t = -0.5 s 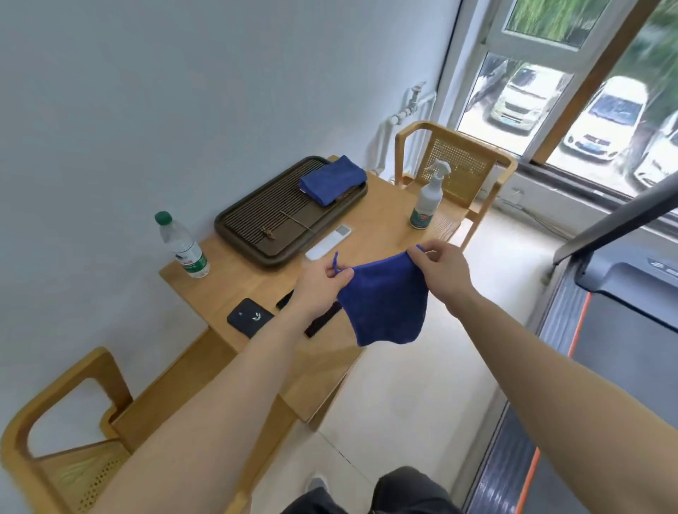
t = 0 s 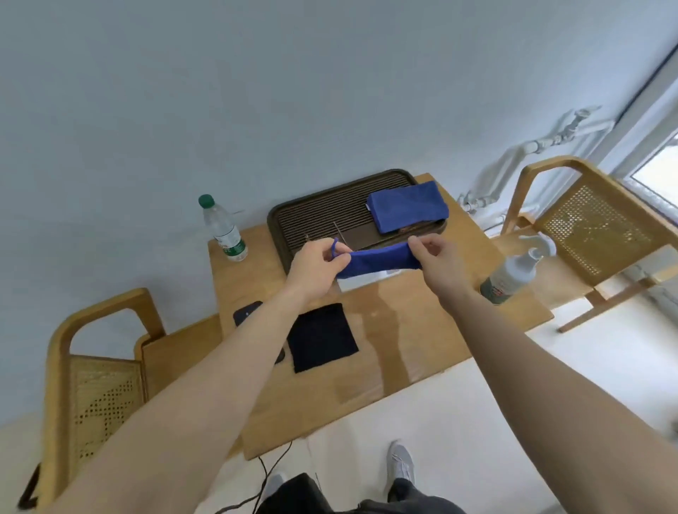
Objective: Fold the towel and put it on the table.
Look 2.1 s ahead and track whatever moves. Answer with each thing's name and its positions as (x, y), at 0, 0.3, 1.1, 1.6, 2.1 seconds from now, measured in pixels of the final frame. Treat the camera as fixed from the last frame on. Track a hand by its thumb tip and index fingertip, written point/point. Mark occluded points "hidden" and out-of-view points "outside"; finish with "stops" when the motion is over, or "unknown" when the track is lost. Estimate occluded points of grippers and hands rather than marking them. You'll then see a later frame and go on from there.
small blue towel with hanging loop: (377, 260) (392, 310) (384, 311) stops
thin wooden stick: (340, 233) (340, 233) (340, 233) (355, 272) (348, 254)
left hand: (346, 255)/(353, 256) (377, 334)/(381, 336) (354, 290)/(351, 291) (349, 264)/(355, 272) (332, 256)/(335, 260)
right hand: (413, 240)/(407, 250) (422, 310)/(423, 321) (397, 300)/(403, 279) (396, 303)/(398, 281) (395, 303)/(397, 281)

